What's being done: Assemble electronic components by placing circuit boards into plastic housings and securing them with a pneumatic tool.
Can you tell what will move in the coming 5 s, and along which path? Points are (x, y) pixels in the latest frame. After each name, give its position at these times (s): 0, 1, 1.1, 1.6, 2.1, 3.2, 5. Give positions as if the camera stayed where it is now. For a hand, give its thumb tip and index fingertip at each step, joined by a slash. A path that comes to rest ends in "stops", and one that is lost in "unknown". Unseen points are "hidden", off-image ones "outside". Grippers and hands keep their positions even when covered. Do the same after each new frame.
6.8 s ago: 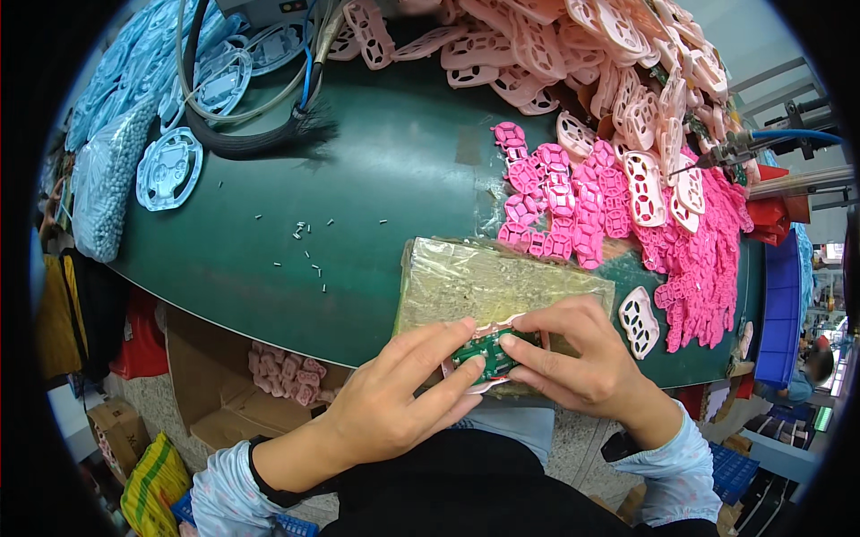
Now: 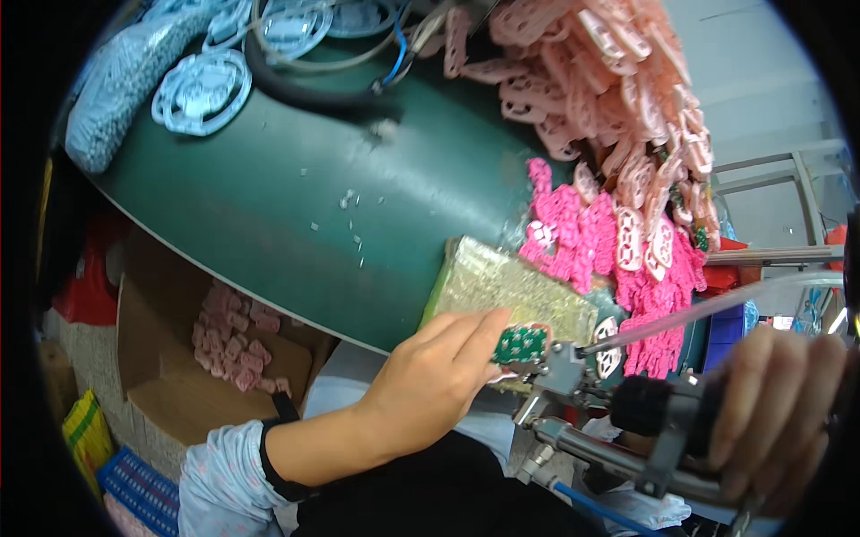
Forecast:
pale pink back housing: (521, 352) (474, 360) (474, 360) (474, 360) (474, 360) (474, 360) (486, 344)
green circuit board: (519, 345) (474, 354) (474, 354) (474, 354) (474, 354) (474, 354) (486, 334)
pneumatic screwdriver with blue hose: (658, 407) (795, 229) stops
pale pink front cover with holes: hidden (434, 124) (432, 163) (450, 261) (493, 283) (514, 320) (568, 329)
bright pink button pad: hidden hidden hidden (574, 199) (513, 314) (516, 318) (564, 326)
left hand: (490, 372)/(509, 310) (397, 130)/(398, 116) (384, 174)/(385, 154) (426, 288)/(437, 237) (489, 338)/(491, 270) (494, 297)/(501, 307) (450, 384)/(492, 323)
right hand: (785, 473)/(788, 462) (838, 287)/(842, 252) (761, 302)/(764, 254) (595, 219)/(596, 200) (554, 290)/(556, 270) (531, 345)/(557, 307) (573, 369)/(596, 315)

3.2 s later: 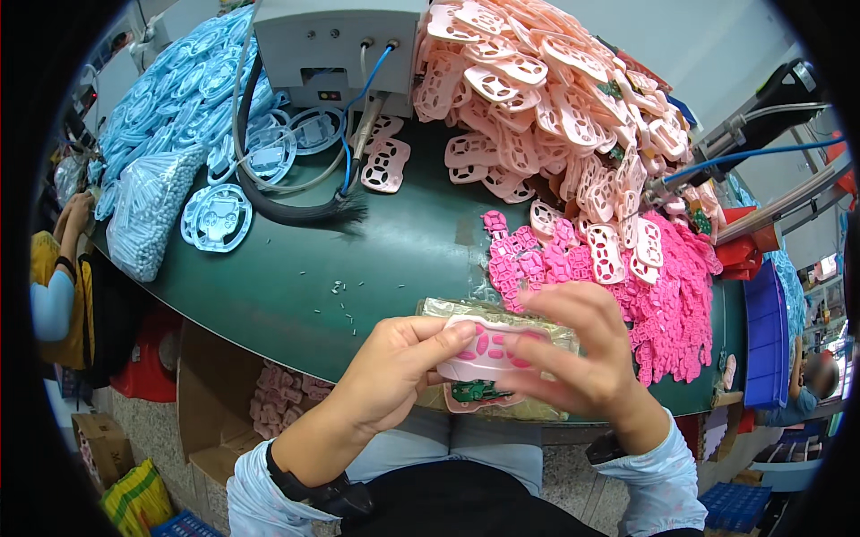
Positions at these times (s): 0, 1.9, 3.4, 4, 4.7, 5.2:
pale pink back housing: (481, 400) (491, 375) (459, 386) (485, 394) (479, 386) (489, 402)
green circuit board: (478, 391) (489, 367) hidden hidden hidden hidden
pale pink front cover with holes: (490, 349) (557, 351) (476, 385) (494, 390) (479, 372) (490, 392)
bright pink button pad: (492, 348) (552, 348) (482, 380) (481, 376) (480, 370) hidden
left hand: (467, 333)/(486, 340) (463, 413)/(486, 356) (482, 421)/(465, 342) (484, 418)/(480, 370) (473, 399)/(463, 349) (483, 424)/(481, 373)
right hand: (511, 369)/(518, 332) (568, 386)/(584, 333) (483, 416)/(503, 363) (508, 315)/(496, 322) (541, 304)/(505, 318) (568, 329)/(514, 359)

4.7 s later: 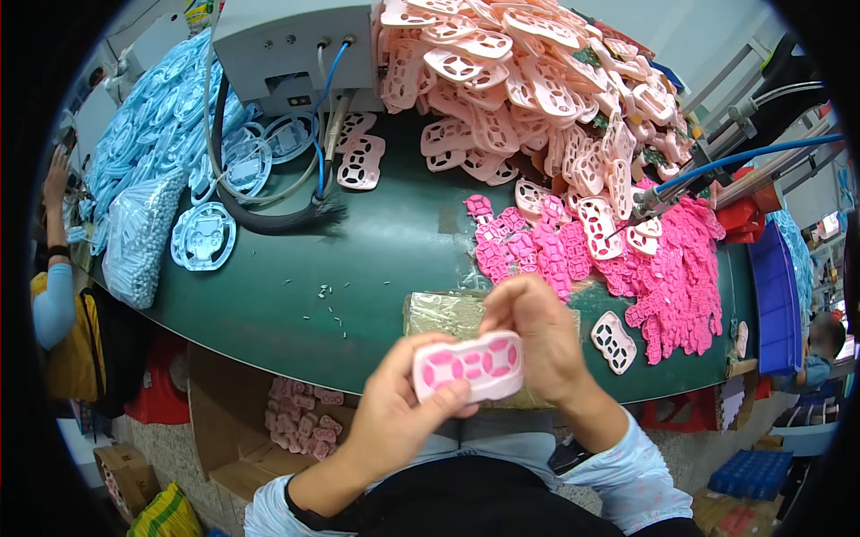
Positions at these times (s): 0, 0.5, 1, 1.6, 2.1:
pale pink back housing: (470, 380) (481, 396) (488, 389) (508, 392) (472, 384)
pale pink front cover with holes: (468, 367) (478, 387) (494, 385) (518, 388) (476, 361)
left hand: (465, 394)/(451, 343) (477, 419)/(468, 367) (492, 412)/(485, 360) (502, 412)/(498, 367) (447, 336)/(473, 340)
right hand: (525, 289)/(491, 307) (552, 315)/(502, 350) (547, 275)/(502, 330) (561, 276)/(518, 325) (506, 403)/(506, 364)

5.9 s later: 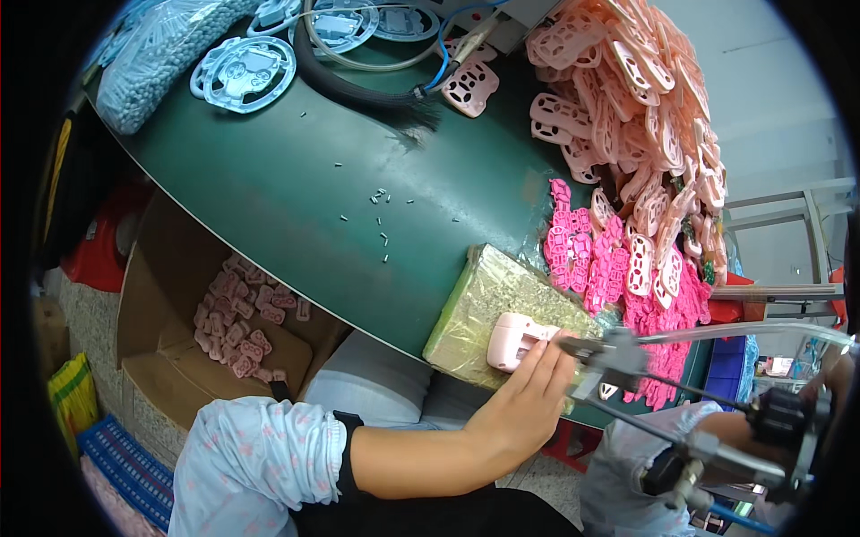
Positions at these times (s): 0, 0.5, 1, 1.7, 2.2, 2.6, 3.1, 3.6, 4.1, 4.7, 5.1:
pneumatic screwdriver with blue hose: hidden (661, 417) (803, 334) (815, 265) (801, 233) stops
pale pink back housing: hidden hidden hidden hidden hidden (718, 266) (630, 408) (550, 317) (532, 364) (523, 372) (520, 362)
green circuit board: hidden hidden hidden hidden hidden hidden (615, 455) (598, 360) (578, 336) (528, 364) (523, 412)
left hand: (543, 413)/(551, 380) (548, 407)/(570, 353) (490, 378)/(539, 326) (252, 366)/(263, 260) (354, 325)/(370, 287) (397, 318)/(413, 294) (616, 427)/(620, 367) (550, 327)/(546, 278) (535, 353)/(555, 298) (507, 370)/(524, 354) (492, 401)/(511, 390)

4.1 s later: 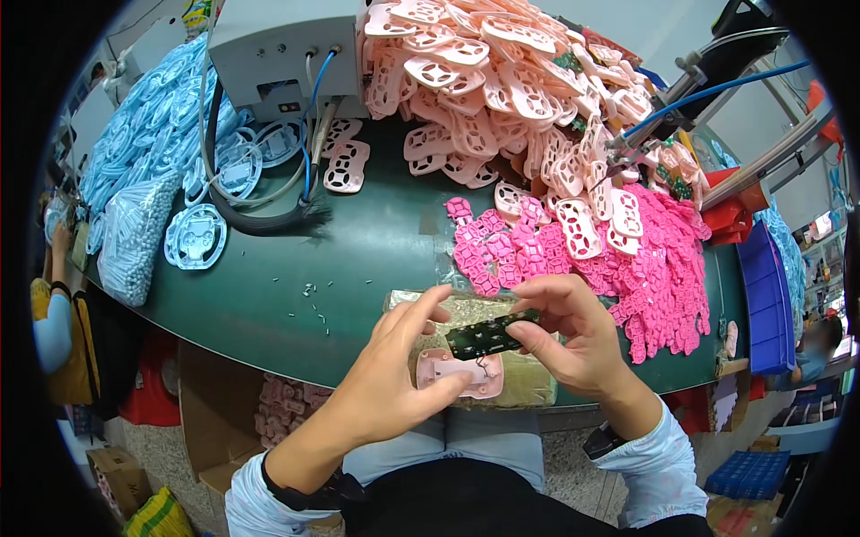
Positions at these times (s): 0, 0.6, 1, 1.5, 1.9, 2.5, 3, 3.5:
green circuit board: (492, 334) (474, 372) (486, 417) (475, 420) (484, 435) (484, 433) (484, 435) (475, 434)
left hand: (460, 363)/(459, 310) (451, 384)/(458, 367) (452, 414)/(464, 400) (442, 410)/(461, 396) (454, 430)/(467, 415) (453, 429)/(469, 411) (455, 431)/(465, 417) (450, 424)/(473, 406)
right hand: (514, 335)/(518, 287) (498, 391)/(501, 377) (504, 399)/(502, 389) (494, 386)/(496, 369) (515, 398)/(503, 376) (518, 428)/(506, 406) (516, 423)/(512, 403) (486, 450)/(484, 427)

